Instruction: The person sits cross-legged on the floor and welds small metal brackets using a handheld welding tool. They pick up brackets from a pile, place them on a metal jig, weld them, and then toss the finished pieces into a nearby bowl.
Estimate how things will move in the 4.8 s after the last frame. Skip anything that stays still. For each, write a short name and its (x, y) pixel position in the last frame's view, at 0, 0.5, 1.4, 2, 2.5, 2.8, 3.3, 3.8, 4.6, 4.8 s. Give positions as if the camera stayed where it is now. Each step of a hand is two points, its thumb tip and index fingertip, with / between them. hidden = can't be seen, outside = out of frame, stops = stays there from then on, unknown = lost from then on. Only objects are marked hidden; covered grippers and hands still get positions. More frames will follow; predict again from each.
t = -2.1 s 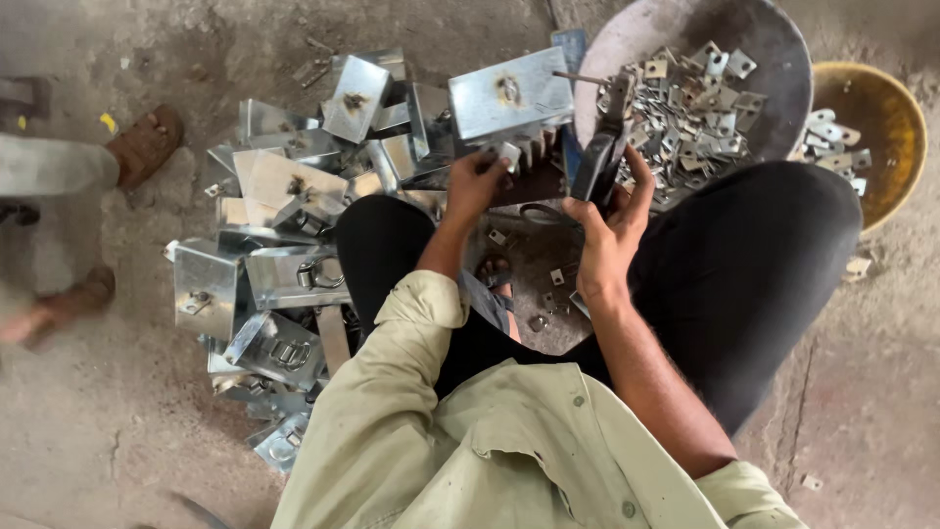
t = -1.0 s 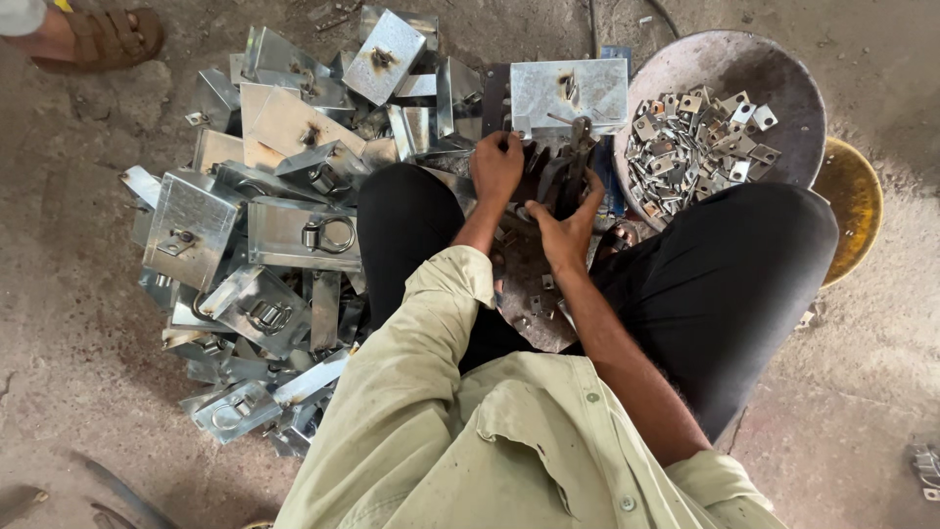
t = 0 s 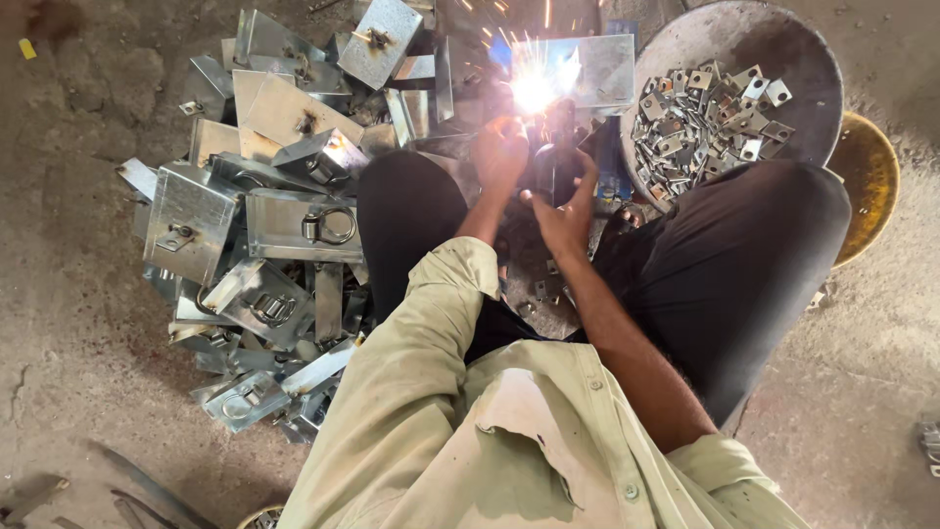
black welding electrode holder: (558, 154) (556, 161) (600, 142) (641, 137) (669, 141) (636, 141) (598, 148) (590, 151) stops
galvanized metal latch box: (576, 73) (576, 73) (576, 73) (567, 82) (568, 94) (527, 62) (517, 60) (512, 53) (505, 55) (502, 57)
small metal tab with hole: hidden hidden (529, 105) (538, 150) (606, 134) hidden hidden hidden hidden hidden
left hand: (514, 125)/(512, 124) (525, 147)/(522, 138) (521, 108)/(518, 113) (493, 18)/(483, 23) (526, 120)/(536, 113) (505, 103)/(504, 92) (506, 99)/(505, 83) (504, 101)/(495, 90) (504, 100)/(506, 90) (503, 98)/(506, 95)
right hand: (523, 196)/(576, 153) (527, 185)/(569, 153) (559, 173)/(620, 138) (591, 166)/(653, 144) (617, 166)/(693, 148) (584, 177)/(660, 144) (562, 184)/(614, 137) stops

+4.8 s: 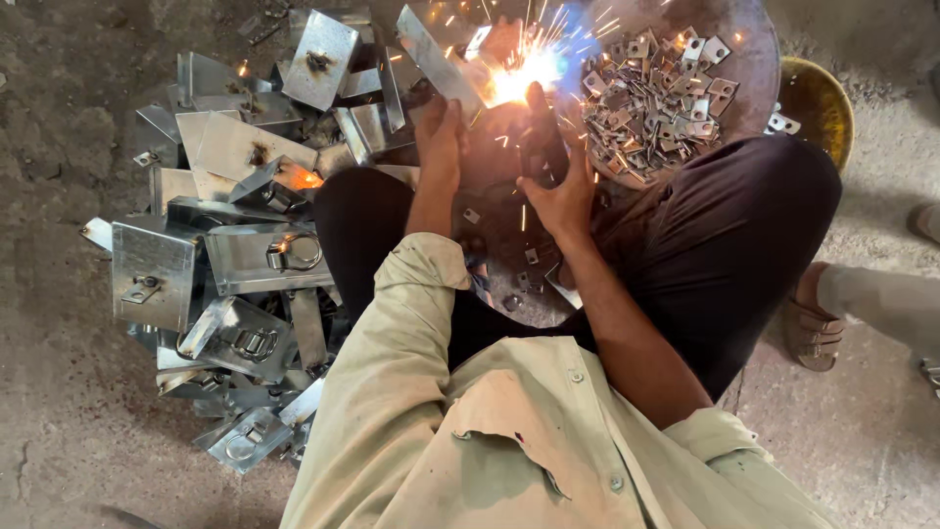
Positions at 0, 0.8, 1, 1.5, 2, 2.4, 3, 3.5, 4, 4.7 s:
black welding electrode holder: (543, 140) (833, 86) (873, 84) (879, 64) (723, 88) (597, 114) (547, 137) (555, 129) (558, 127) (552, 132)
galvanized metal latch box: (445, 62) (538, 55) stops
small metal tab with hole: hidden hidden hidden hidden (507, 104) (490, 102) (499, 104) (474, 93) (485, 109) (495, 105)
left hand: (455, 102)/(457, 97) (578, 111)/(568, 127) (635, 119)/(633, 105) (625, 115)/(628, 89) (513, 113)/(516, 105) (493, 106)/(493, 121) (494, 111)/(498, 122) (475, 100)/(466, 88) (476, 110)/(463, 97) (489, 110)/(490, 117)
right hand: (522, 180)/(563, 127) (777, 121)/(873, 87) (823, 112)/(908, 85) (823, 97)/(897, 65) (683, 134)/(737, 88) (561, 163)/(623, 118) (516, 180)/(563, 133) (525, 171)/(577, 127) (527, 171)/(578, 125) (521, 171)/(571, 130)

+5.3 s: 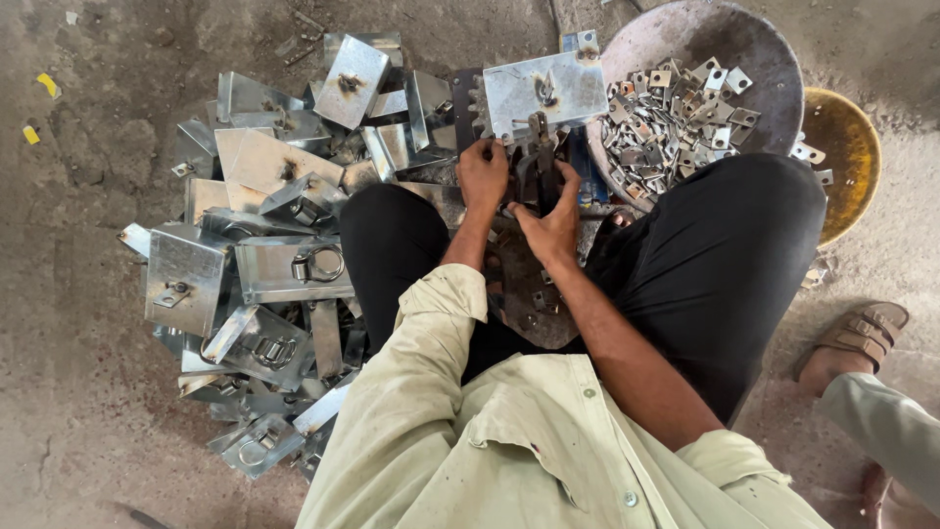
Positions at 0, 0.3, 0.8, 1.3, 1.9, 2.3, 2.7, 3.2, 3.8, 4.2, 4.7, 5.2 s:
black welding electrode holder: (539, 166) (534, 166) (537, 174) (538, 174) (588, 161) (611, 154) (641, 149) (578, 155) (550, 163) stops
galvanized metal latch box: (545, 93) (545, 93) (545, 93) (545, 93) (545, 93) (544, 99) (490, 122) (465, 97) (469, 94) (466, 87) stops
small metal tab with hole: (587, 41) (587, 41) (587, 41) (587, 41) (587, 41) (586, 50) (436, 94) (414, 63) (430, 49) stops
small metal tab with hole: (505, 137) hidden hidden hidden (505, 139) (503, 141) (540, 148) hidden hidden hidden hidden hidden
left hand: (497, 140)/(496, 143) (498, 143)/(496, 146) (501, 157)/(489, 151) (503, 153)/(496, 147) (493, 140)/(492, 148) (493, 61)/(471, 51) (451, 161)/(468, 168) (464, 138)/(465, 134) (469, 131)/(474, 131) (469, 130)/(469, 126) (469, 131)/(469, 128) (472, 128)/(476, 135)
right hand: (511, 205)/(556, 163) (511, 207)/(557, 165) (513, 209)/(560, 168) (513, 214)/(558, 170) (555, 186)/(611, 154) (579, 179)/(632, 156) (601, 172)/(653, 157) (545, 192)/(597, 151) (533, 203)/(569, 152) (530, 201)/(563, 149) (528, 203)/(565, 152) (531, 203)/(569, 154)

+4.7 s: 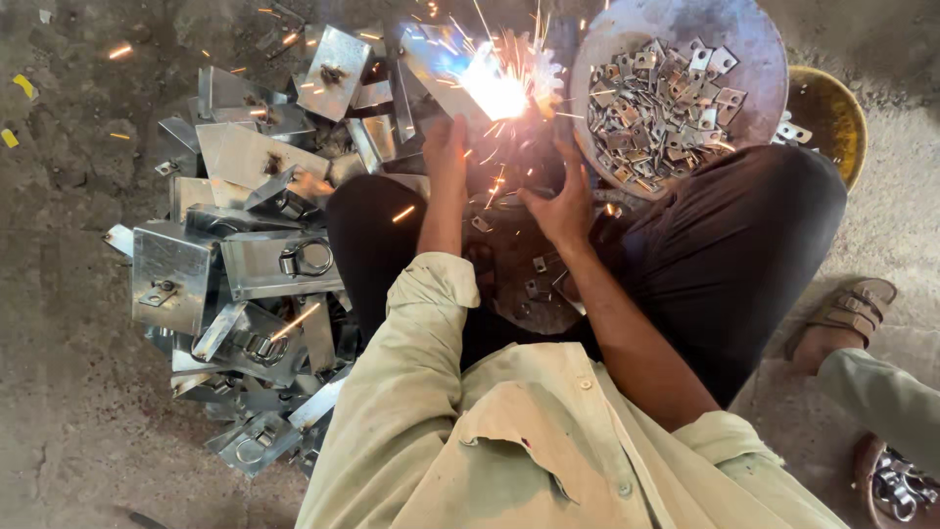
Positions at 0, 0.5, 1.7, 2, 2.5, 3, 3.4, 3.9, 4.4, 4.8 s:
black welding electrode holder: (539, 151) (540, 155) (588, 169) (574, 165) (583, 172) (581, 176) (605, 149) (645, 162) (659, 153) (730, 129)
galvanized metal latch box: (452, 75) (451, 78) hidden hidden hidden hidden hidden outside outside hidden
galvanized metal latch box: (170, 282) (170, 282) (170, 282) (170, 282) (172, 311) (184, 303) (164, 289) (447, 37) (516, 89) (516, 85)
left hand: (458, 123)/(459, 120) (461, 120)/(465, 127) outside (335, 224)/(303, 209) (184, 348)/(104, 345) (224, 353)/(140, 336) (135, 336)/(143, 339) (406, 103)/(423, 110) (474, 147)/(453, 65) (545, 156)/(541, 140)
right hand: (520, 194)/(556, 141) (524, 194)/(560, 143) (558, 191)/(610, 155) (552, 194)/(603, 157) (560, 195)/(603, 160) (561, 193)/(601, 159) (586, 173)/(622, 149) (635, 169)/(649, 157) (652, 159)/(674, 145) (737, 142)/(736, 119)

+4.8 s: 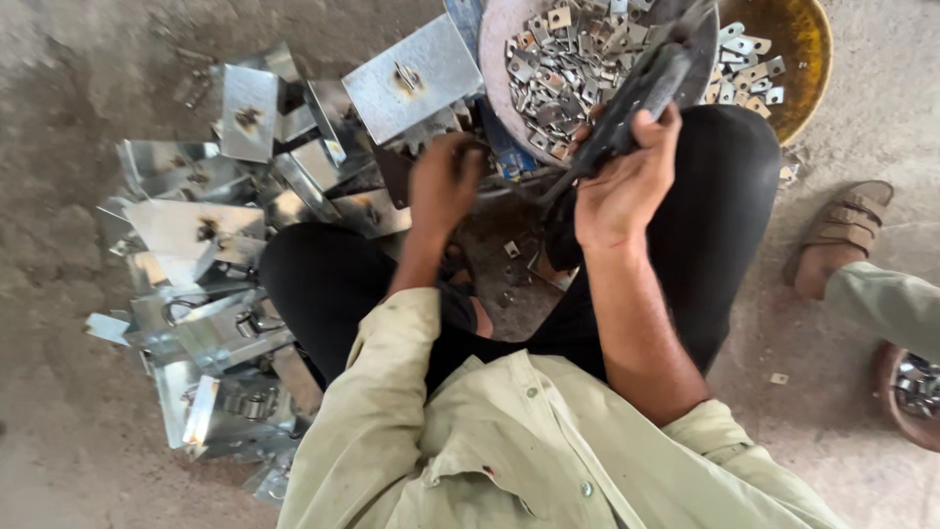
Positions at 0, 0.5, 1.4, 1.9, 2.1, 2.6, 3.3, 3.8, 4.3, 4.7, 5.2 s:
black welding electrode holder: (639, 103) (721, 85) (709, 89) (711, 90) (697, 94) (572, 143) (466, 176) (453, 178) stops
small metal tab with hole: hidden hidden (556, 130) (574, 129) (528, 123) (387, 156) (407, 148) (412, 152) stops
left hand: (473, 153)/(466, 137) (556, 138)/(553, 124) (561, 143)/(555, 138) (570, 139)/(561, 126) (526, 131)/(522, 121) (400, 159)/(391, 156) (413, 154)/(417, 160) stops
right hand: (643, 120)/(648, 88) (725, 105)/(727, 70) (718, 103)/(717, 68) (719, 101)/(714, 70) (709, 107)/(707, 73) (572, 154)/(568, 138) (446, 214)/(487, 160) (436, 223)/(472, 164) (436, 224)/(467, 165) stops

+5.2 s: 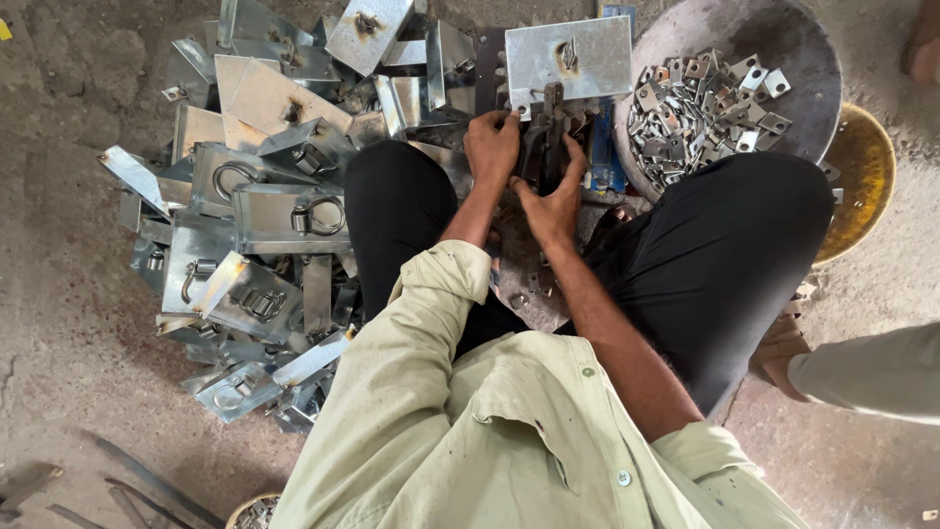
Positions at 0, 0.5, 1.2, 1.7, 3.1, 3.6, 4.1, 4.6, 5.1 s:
black welding electrode holder: (546, 143) (547, 144) (545, 152) (547, 153) (604, 114) (599, 119) (565, 133) stops
left hand: (514, 112)/(509, 115) (516, 116)/(514, 114) (521, 114)/(520, 114) (521, 122)/(518, 121) (513, 102)/(509, 106) (480, 124)/(482, 124) (478, 108)/(482, 109) stops
right hand: (513, 182)/(567, 135) (511, 181)/(567, 135) (516, 179)/(565, 138) (515, 178)/(565, 138) (567, 140)/(619, 116) (562, 149)/(621, 116) (536, 174)/(584, 134) stops

